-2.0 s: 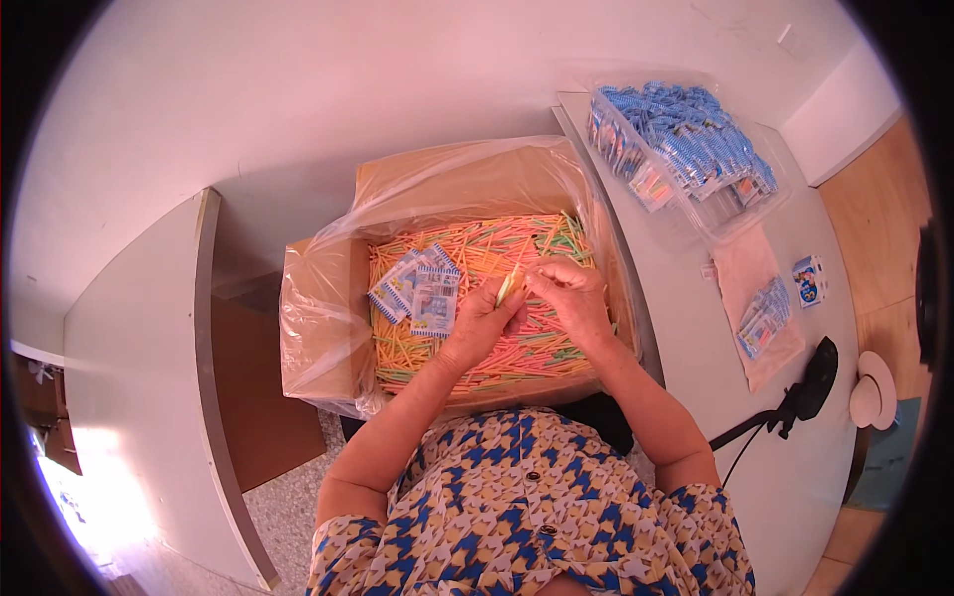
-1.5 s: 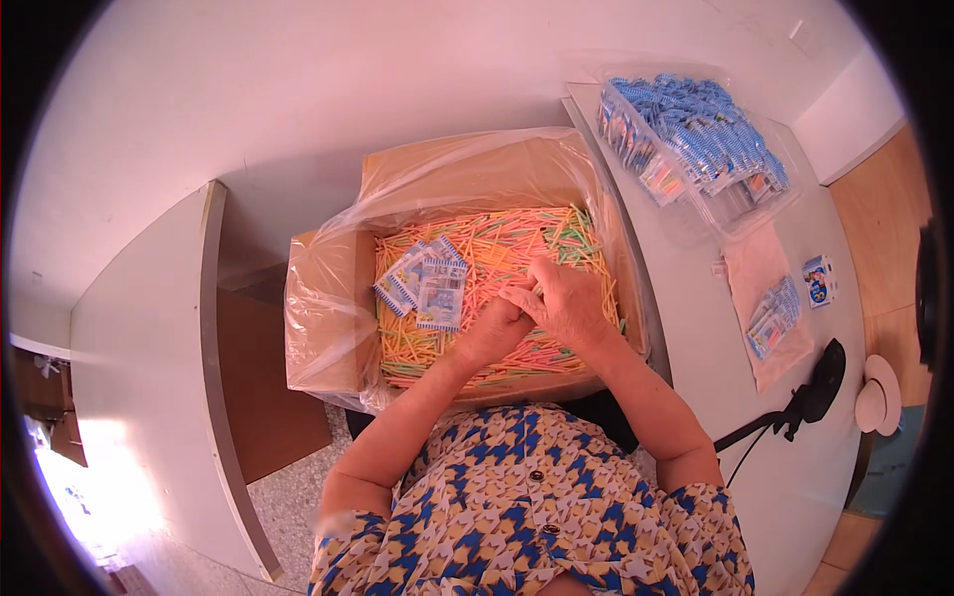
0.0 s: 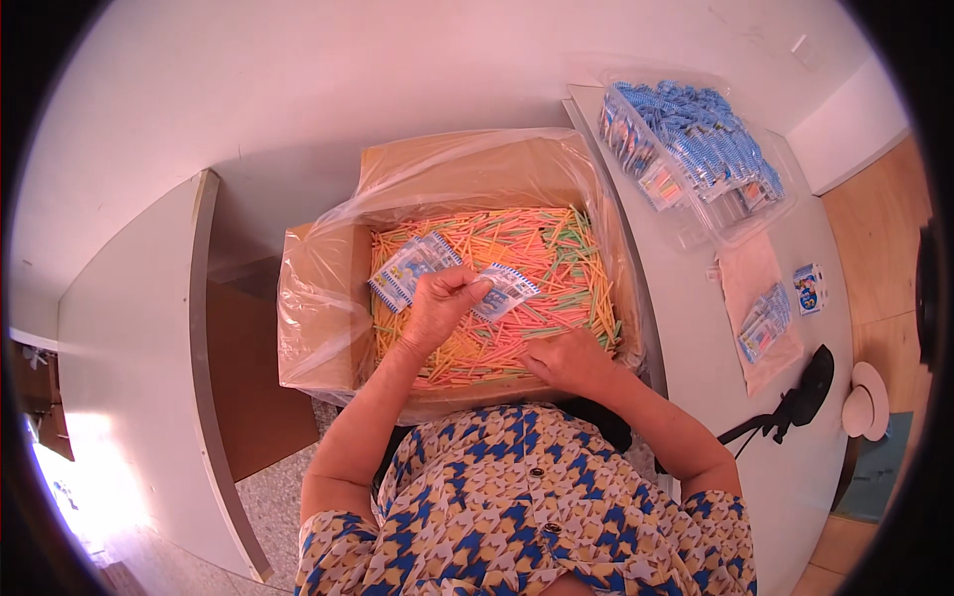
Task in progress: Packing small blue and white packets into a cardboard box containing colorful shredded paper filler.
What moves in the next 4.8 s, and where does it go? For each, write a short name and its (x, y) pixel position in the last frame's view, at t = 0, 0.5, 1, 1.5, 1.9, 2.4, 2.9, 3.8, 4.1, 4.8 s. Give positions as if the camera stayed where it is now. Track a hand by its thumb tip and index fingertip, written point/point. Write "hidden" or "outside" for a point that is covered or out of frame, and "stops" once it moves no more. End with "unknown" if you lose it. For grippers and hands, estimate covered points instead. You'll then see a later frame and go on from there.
bunch of thin colorful sticks: (537, 362) (552, 365) (558, 355) (545, 302) (534, 287) (529, 291) (515, 286) hidden hidden hidden
small blue and white packet: (502, 292) (500, 296) (500, 293) (512, 309) (513, 299) (515, 301) (499, 297) (708, 322) (759, 332) (746, 336)
left hand: (482, 286)/(488, 289) (486, 287)/(492, 292) (492, 294)/(495, 294) (506, 313)/(515, 300) (507, 307)/(515, 300) (506, 301)/(517, 295) (501, 294)/(512, 294) (447, 290)/(450, 273) (405, 273)/(407, 244) (725, 343)/(745, 304)
right hand: (528, 357)/(544, 359) (532, 348)/(548, 346) (532, 335)/(551, 340) (521, 265)/(535, 285) (515, 256)/(541, 264) (513, 264)/(544, 265) (496, 301)/(516, 281) (701, 321)/(708, 299) (766, 331)/(774, 315) (778, 304)/(779, 298)

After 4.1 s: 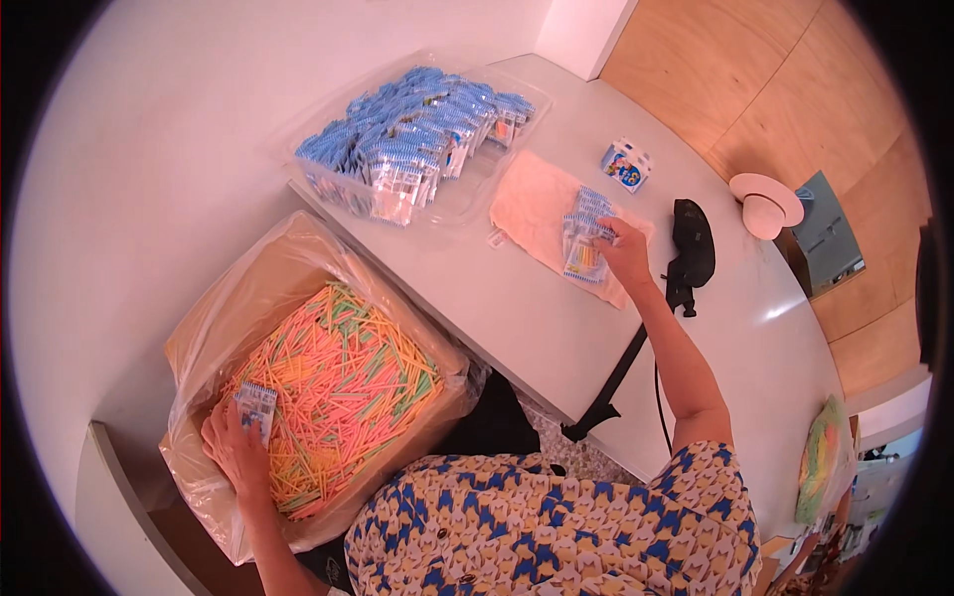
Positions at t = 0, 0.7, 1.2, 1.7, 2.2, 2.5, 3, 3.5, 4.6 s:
small blue and white packet: (589, 250) (573, 268) hidden hidden hidden hidden hidden hidden hidden
stack of filled blue and white packets: (586, 231) (584, 243) (580, 251) (583, 249) (396, 178) (378, 175) (382, 189) (399, 196) (391, 205)
left hand: (250, 427)/(234, 406) (562, 284)/(556, 237) (565, 281)/(561, 232) (517, 235)/(537, 212) (357, 180)/(355, 176) (353, 184)/(351, 170) (354, 188)/(352, 181) unknown
right hand: (599, 240)/(597, 220) (598, 205)/(597, 200) (580, 264)/(582, 232) (584, 266)/(582, 233) (410, 203)/(414, 178) (372, 202)/(385, 176) (375, 215)/(386, 185) (385, 224)/(397, 197) (364, 381)/(370, 372)

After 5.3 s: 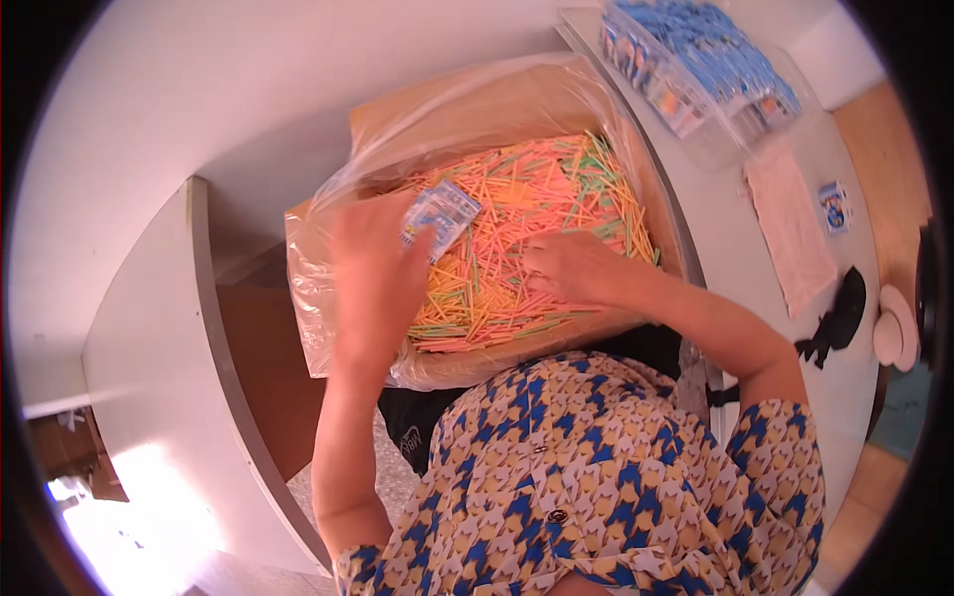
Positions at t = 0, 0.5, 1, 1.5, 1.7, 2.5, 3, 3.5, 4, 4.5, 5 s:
small blue and white packet: (441, 218) (439, 210) (438, 214) (449, 173) (434, 173) (450, 168) (455, 171) (529, 248) (541, 254) (551, 257) (543, 252)
bunch of thin colorful sticks: hidden hidden hidden hidden (519, 182) (550, 178) (534, 159) (547, 169) (542, 190) (550, 212) (536, 200)
left hand: (427, 236)/(409, 203) (433, 227)/(415, 196) (410, 198)/(407, 196) (432, 178)/(436, 181) (425, 179)/(430, 178) (433, 168)/(446, 173) (441, 171)/(453, 175) (523, 232)/(527, 236) (534, 241)/(544, 242) (544, 248)/(551, 239) (544, 237)/(546, 233)
right hand: (538, 285)/(541, 274) (562, 272)/(566, 259) (504, 202)/(504, 178) (522, 185)/(526, 179) (521, 197)/(524, 187) (550, 192)/(549, 190) (521, 136)/(514, 145) (546, 130)/(534, 157) (523, 187)/(504, 197) (539, 212)/(506, 192) (515, 204)/(531, 191)

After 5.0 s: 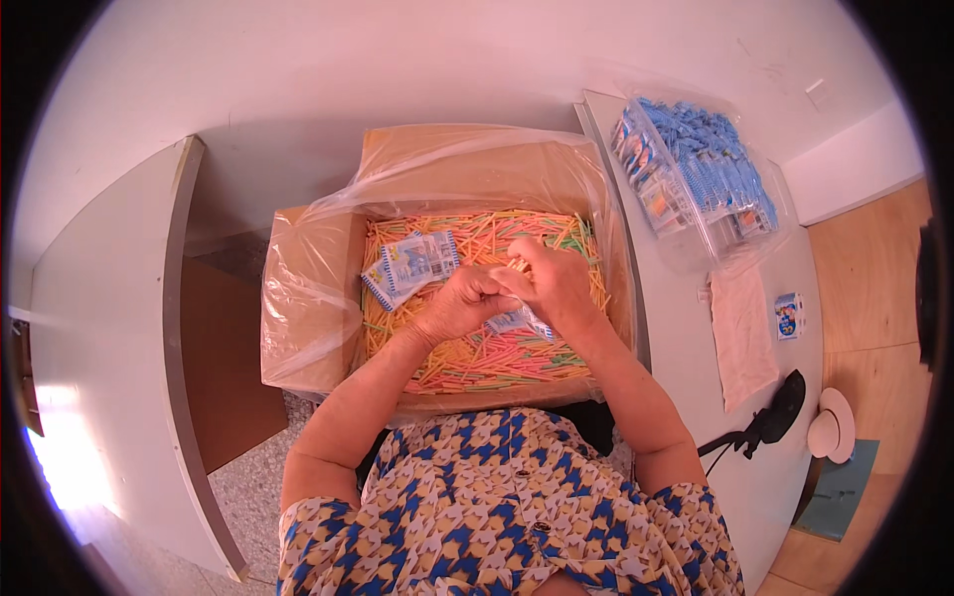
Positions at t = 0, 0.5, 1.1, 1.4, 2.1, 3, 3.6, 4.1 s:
small blue and white packet: (516, 317) (521, 290) (525, 295) (522, 297) (752, 340) (742, 334) stops
bunch of thin colorful sticks: (520, 268) (533, 274) (550, 282) (540, 276) hidden hidden hidden hidden
small blue and white packet: (420, 259) (420, 259) (420, 259) (420, 259) (457, 254) (418, 216) (445, 220) (492, 244)
bunch of thin colorful sticks: hidden hidden hidden hidden hidden hidden (525, 251) (561, 248)
left hand: (519, 304)/(521, 300) (505, 286)/(509, 280) (512, 299)/(519, 289) (512, 288)/(522, 285) (406, 260)/(400, 229) (410, 224)/(406, 221) (439, 227)/(445, 217) (470, 248)/(478, 246)
right hand: (501, 267)/(517, 257) (543, 342)/(559, 343) (536, 250)/(558, 261) (518, 254)/(542, 252) (755, 331)/(760, 320) (494, 271)/(501, 263) (519, 271)/(527, 265) (551, 251)/(551, 256)

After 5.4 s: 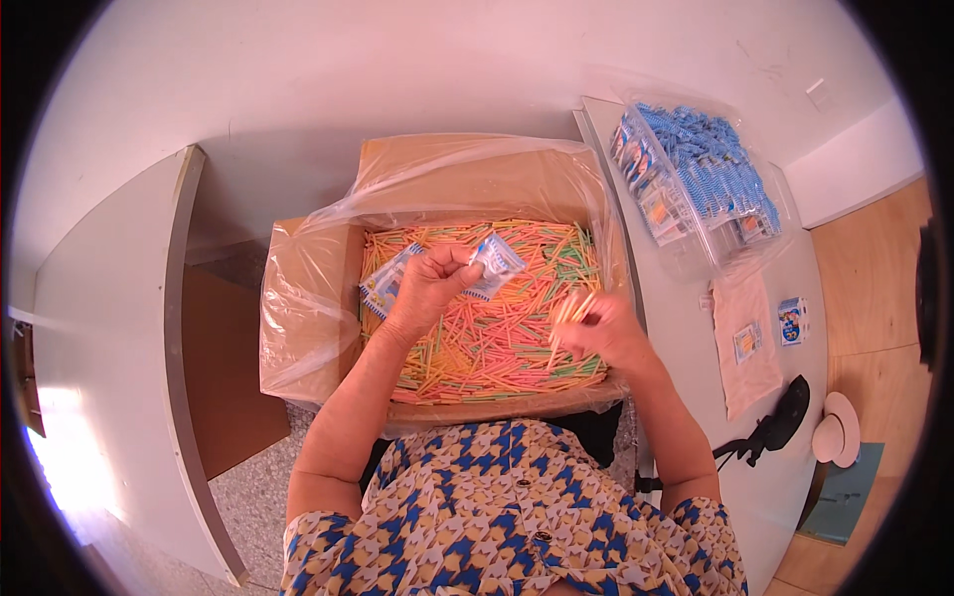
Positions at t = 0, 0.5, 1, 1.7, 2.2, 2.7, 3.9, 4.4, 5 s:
small blue and white packet: (492, 265) (505, 276) (498, 277) (507, 273) (507, 273) (504, 272) (499, 262) (513, 287) (505, 270)
bunch of thin colorful sticks: (568, 322) (562, 263) (543, 266) (533, 256) (529, 262) (522, 268) (560, 259) (540, 285) (519, 257)
left hand: (474, 266)/(478, 264) (483, 278)/(489, 273) (483, 278)/(489, 270) (486, 273)/(492, 269) (483, 271)/(491, 266) (484, 273)/(492, 271) (475, 262)/(485, 264) (491, 280)/(499, 278) (481, 265)/(491, 269)
right hand: (558, 329)/(559, 327) (545, 259)/(550, 247) (524, 279)/(527, 268) (529, 260)/(529, 248) (532, 261)/(531, 249) (524, 264)/(518, 248) (561, 278)/(571, 278) (568, 285)/(555, 276) (529, 258)/(522, 238)

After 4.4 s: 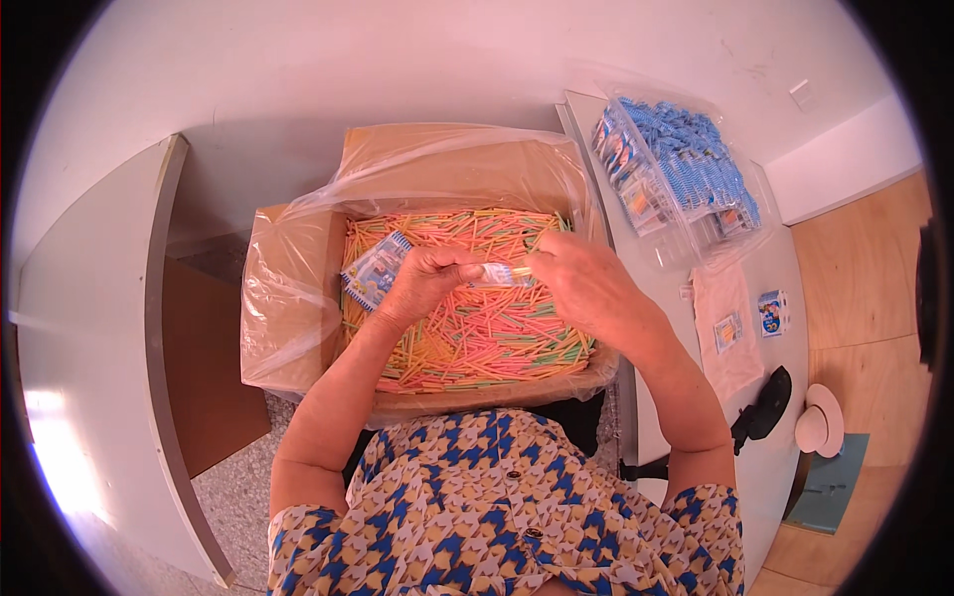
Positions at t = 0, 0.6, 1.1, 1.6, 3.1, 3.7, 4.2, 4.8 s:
small blue and white packet: (496, 276) (490, 257) (466, 254) (749, 350) (731, 343) stops
bunch of thin colorful sticks: (525, 271) (505, 243) hidden hidden hidden hidden hidden hidden
left hand: (475, 268)/(483, 266) (466, 252)/(475, 257) (453, 265)/(460, 263) (520, 330)/(538, 324) (386, 274)/(378, 250) (390, 272)/(379, 245) (396, 269)/(387, 241) (395, 262)/(390, 236)
right hand: (552, 271)/(540, 263) (514, 244)/(508, 224) (494, 274)/(496, 236) (756, 350)/(767, 338) (424, 237)/(427, 229) (426, 240)/(428, 232) (445, 295)/(446, 260) (490, 369)/(487, 355)

